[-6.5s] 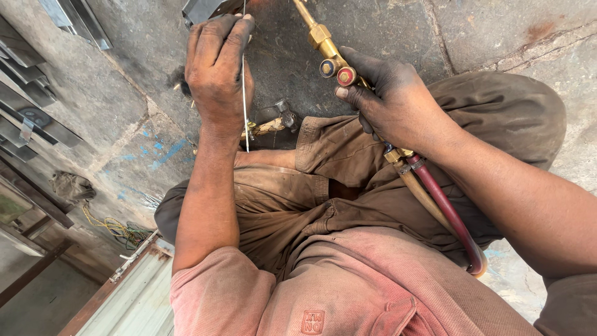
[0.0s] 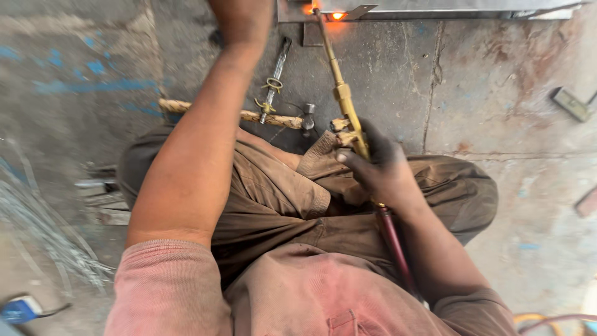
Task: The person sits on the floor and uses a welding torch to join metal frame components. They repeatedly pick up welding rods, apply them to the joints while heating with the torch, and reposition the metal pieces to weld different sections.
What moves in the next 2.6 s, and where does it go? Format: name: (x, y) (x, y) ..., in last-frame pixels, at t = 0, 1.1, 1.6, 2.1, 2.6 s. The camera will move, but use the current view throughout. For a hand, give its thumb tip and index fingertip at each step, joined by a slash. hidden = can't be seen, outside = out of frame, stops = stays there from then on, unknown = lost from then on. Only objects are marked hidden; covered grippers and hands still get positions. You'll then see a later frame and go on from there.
brass welding torch with hoses: (353, 126) (481, 92) (436, 102) (412, 55) (454, 65)
thin welding rod: hidden outside outside (278, 11) hidden
long steel frame: (424, 8) outside outside (439, 7) (438, 12)
left hand: outside (262, 2)/outside outside (264, 6)/(265, 1) unknown
right hand: (341, 152)/(350, 116) (458, 107)/(464, 91) (419, 113)/(431, 80) (391, 67)/(397, 27) (429, 70)/(439, 49)

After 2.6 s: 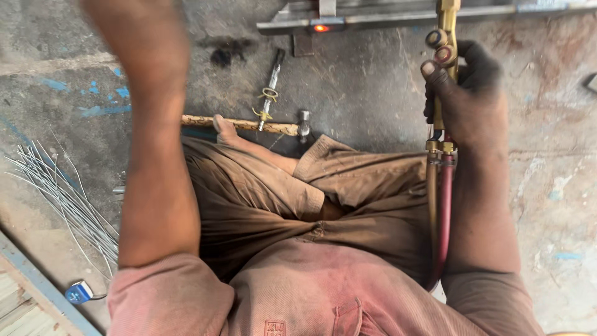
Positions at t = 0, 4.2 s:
brass welding torch with hoses: (446, 61) (393, 131)
right hand: (419, 69)/(429, 47) (388, 144)/(396, 110)

